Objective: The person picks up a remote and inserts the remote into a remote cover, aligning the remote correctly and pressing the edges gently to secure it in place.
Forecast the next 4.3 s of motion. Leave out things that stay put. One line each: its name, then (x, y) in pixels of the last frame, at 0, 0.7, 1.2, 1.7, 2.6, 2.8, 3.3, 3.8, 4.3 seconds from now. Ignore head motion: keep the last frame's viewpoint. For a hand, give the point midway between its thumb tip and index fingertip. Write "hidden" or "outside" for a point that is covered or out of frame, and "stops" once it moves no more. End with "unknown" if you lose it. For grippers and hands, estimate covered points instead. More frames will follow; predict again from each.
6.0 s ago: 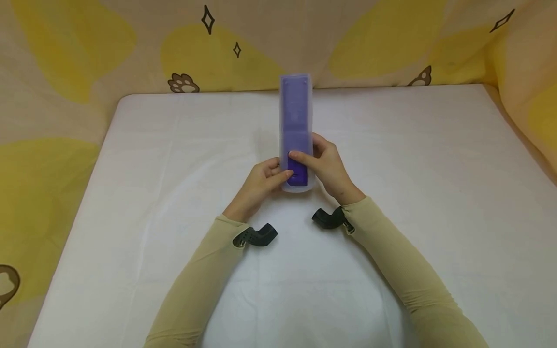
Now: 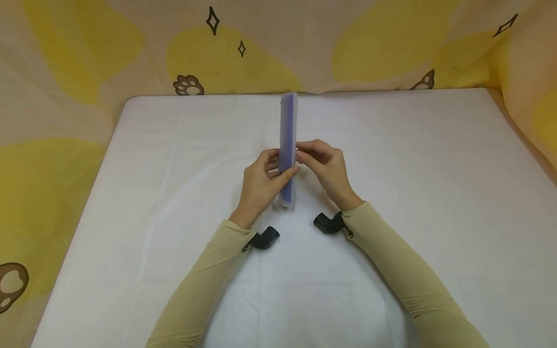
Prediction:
remote control in translucent silicone cover: (288, 150) (275, 153) (272, 152) (273, 149) (293, 151) (292, 153) (295, 161) stops
left hand: (288, 159) (277, 156) (273, 151) (271, 153) (282, 158) (284, 158) (284, 164) stops
right hand: (293, 150) (291, 155) (285, 164) (285, 164) (291, 159) (293, 158) (297, 155) (295, 159) (300, 162)

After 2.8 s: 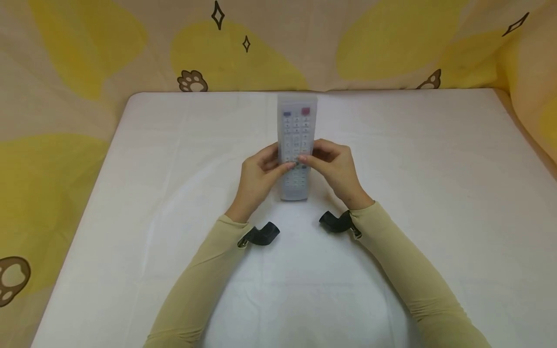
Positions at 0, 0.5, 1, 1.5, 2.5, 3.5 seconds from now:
remote control in translucent silicone cover: (296, 148) (299, 157) (297, 158) (299, 158) (299, 162) (299, 163)
left hand: (287, 153) (287, 160) (285, 162) (288, 162) (289, 167) (288, 167)
right hand: (297, 153) (301, 151) (299, 156) (303, 159) (305, 162) (306, 163)

